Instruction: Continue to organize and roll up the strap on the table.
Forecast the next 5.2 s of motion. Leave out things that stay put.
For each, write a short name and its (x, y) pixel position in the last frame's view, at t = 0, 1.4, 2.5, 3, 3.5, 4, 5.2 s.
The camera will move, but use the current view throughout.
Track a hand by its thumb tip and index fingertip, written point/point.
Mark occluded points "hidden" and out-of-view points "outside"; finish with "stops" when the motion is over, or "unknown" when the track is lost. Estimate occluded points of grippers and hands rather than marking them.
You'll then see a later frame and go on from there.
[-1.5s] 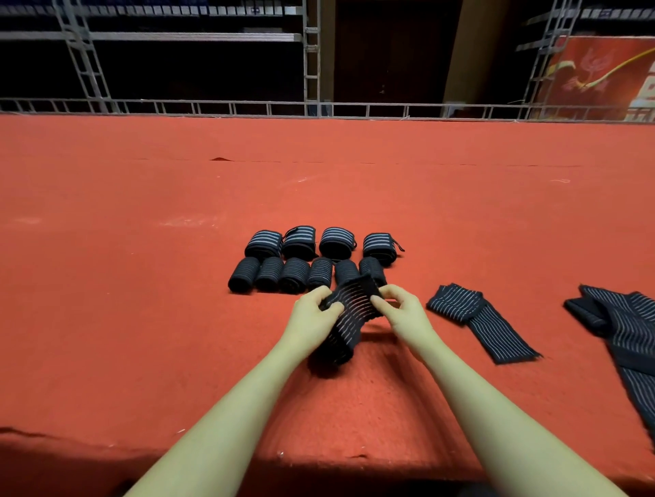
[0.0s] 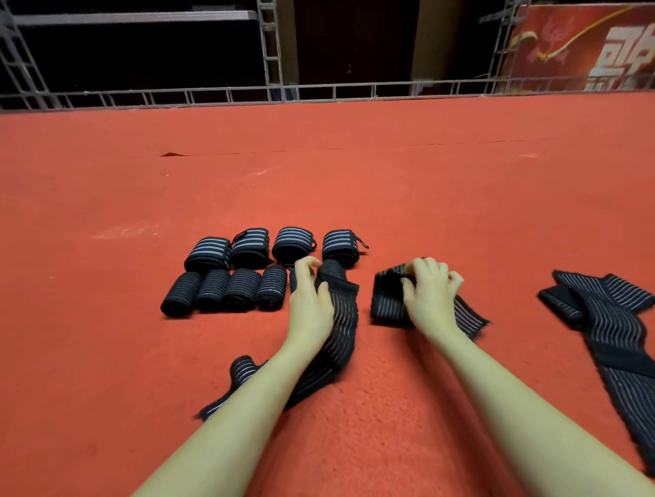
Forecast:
black striped elastic strap: (322, 364) (256, 360) (242, 330) (230, 336) (230, 336) (229, 324) (220, 342)
black striped elastic strap: (404, 302) (261, 287) (266, 196) (274, 283) (270, 297) (264, 290) (256, 299)
left hand: (322, 286)/(325, 267) (214, 270)/(229, 267) (190, 222)/(198, 216) (221, 224)/(228, 225) (240, 219)/(235, 231) (203, 209)/(216, 206) (256, 237)/(264, 226)
right hand: (408, 281)/(408, 278) (302, 248)/(290, 240) (341, 127)/(330, 123) (293, 228)/(286, 231) (283, 244)/(279, 249) (298, 226)/(290, 230) (288, 242)/(269, 233)

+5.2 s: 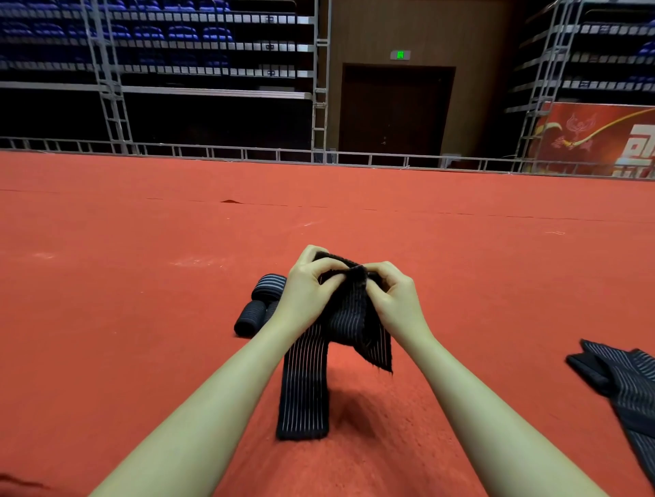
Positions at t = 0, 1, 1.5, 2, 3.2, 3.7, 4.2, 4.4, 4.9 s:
black striped elastic strap: (307, 348) (310, 372) (305, 366) (306, 344) (327, 333) (336, 286) (324, 289) (321, 285) (315, 282)
black striped elastic strap: (355, 313) (347, 328) (360, 341) (351, 329) (354, 305) (367, 265) (352, 269) (346, 265) (331, 269)
left hand: (341, 274)/(348, 266) (318, 275)/(320, 276) (333, 280)/(336, 276) (317, 267)/(325, 257) unknown
right hand: (363, 280)/(352, 272) (359, 305)/(373, 316) (343, 282)/(346, 278) (351, 258)/(346, 261) (365, 201)/(368, 199) (378, 139)/(379, 127) (350, 184)/(361, 159) (347, 223)/(370, 210) (335, 256)/(341, 255)

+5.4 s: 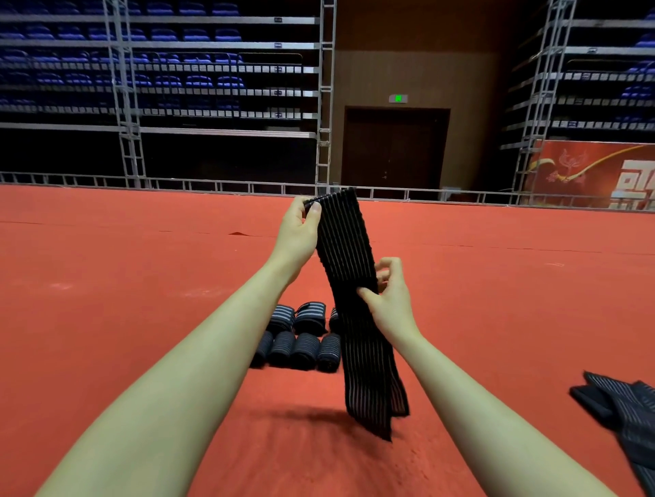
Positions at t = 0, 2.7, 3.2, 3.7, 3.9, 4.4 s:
black striped elastic strap: (357, 307) (336, 417) (332, 409) stops
black striped elastic strap: (357, 302) (336, 413) (332, 404) stops
right hand: (361, 289)/(372, 269) (342, 370)/(338, 365) (339, 377)/(338, 364) (340, 372)/(333, 362) (337, 378)/(335, 364) (333, 382)/(332, 363)

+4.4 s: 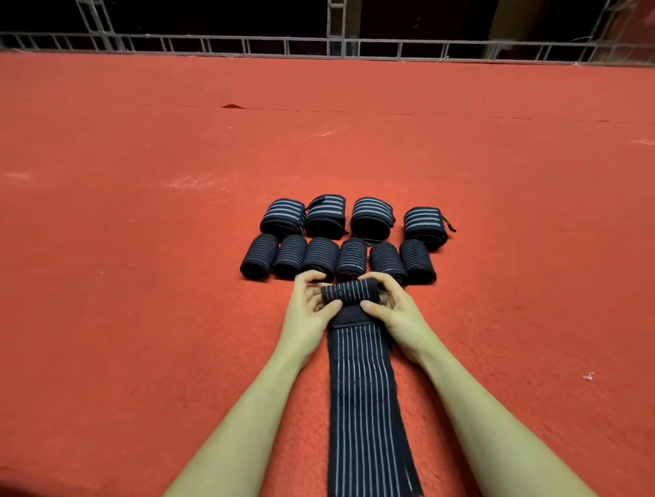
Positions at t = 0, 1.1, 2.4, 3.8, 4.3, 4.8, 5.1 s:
black striped elastic strap: (357, 333) (358, 338) (359, 320) (326, 297) (281, 299) stops
black striped elastic strap: (357, 328) (357, 335) (359, 320) (326, 297) (281, 299) stops
left hand: (338, 305)/(332, 279) (342, 320)/(351, 297) (350, 311)/(343, 282) (323, 300)/(310, 276) (270, 284)/(267, 268) (256, 282)/(258, 275) (292, 278)/(299, 270)
right hand: (360, 307)/(359, 283) (359, 292)/(355, 294) (363, 302)/(360, 289) (327, 305)/(329, 285) (287, 296)/(290, 279) (288, 291)/(279, 279) (342, 288)/(332, 280)

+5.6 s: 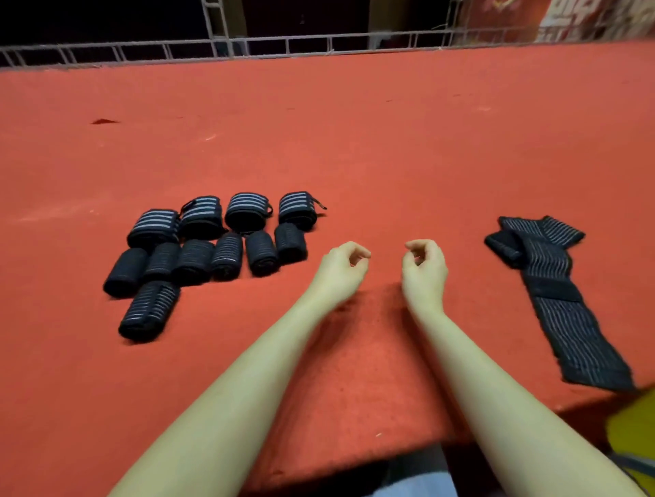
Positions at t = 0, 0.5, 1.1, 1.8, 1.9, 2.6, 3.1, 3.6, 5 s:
black striped elastic strap: (509, 244) (510, 232) (450, 228) (305, 298) (304, 311) (287, 310) (247, 327) (242, 329) (228, 331)
black striped elastic strap: (556, 292) (556, 292) (511, 285) (396, 307) (395, 317) stops
left hand: (362, 262)/(372, 259) (473, 245)/(485, 232) (431, 232)/(442, 227) (286, 285)/(297, 275) (279, 302)/(288, 293) (270, 317)/(268, 311) (234, 308)/(234, 298) (241, 338)/(253, 330) (233, 304)/(230, 301)
right hand: (409, 258)/(405, 247) (499, 254)/(522, 238) (455, 235)/(450, 227) (309, 273)/(301, 275) (322, 277)/(315, 285) (322, 284)/(330, 288) (306, 292)/(299, 267) (277, 311)/(275, 300) (275, 273)/(270, 282)

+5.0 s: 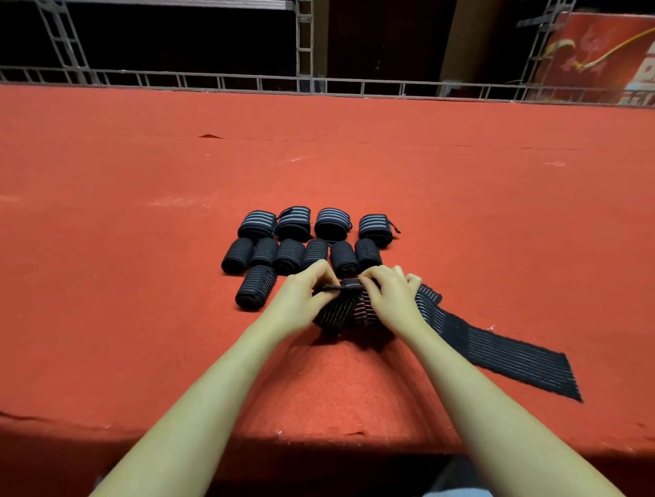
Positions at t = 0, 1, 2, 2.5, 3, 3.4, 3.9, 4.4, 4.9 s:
black striped elastic strap: (343, 305) (379, 323) (383, 313) (379, 311) (338, 297) (351, 278) (378, 269) (373, 265) (374, 212)
black striped elastic strap: (457, 334) (465, 340) (460, 312) (420, 289) (398, 290) (406, 286) (411, 298) (409, 297) (380, 233)
left hand: (336, 290)/(335, 287) (453, 297)/(446, 305) (473, 334)/(454, 303) (384, 248)/(388, 257) (353, 222)/(361, 233) (356, 218)/(354, 201) (374, 193)/(368, 190) (366, 183)/(353, 176) (367, 76)/(359, 81)
right hand: (366, 274)/(359, 281) (508, 339)/(542, 342) (483, 293)/(471, 285) (427, 251)/(413, 235) (390, 232)/(379, 221) (394, 219)/(388, 213) (397, 207)/(384, 197) (394, 188)/(378, 189) (399, 82)/(396, 79)

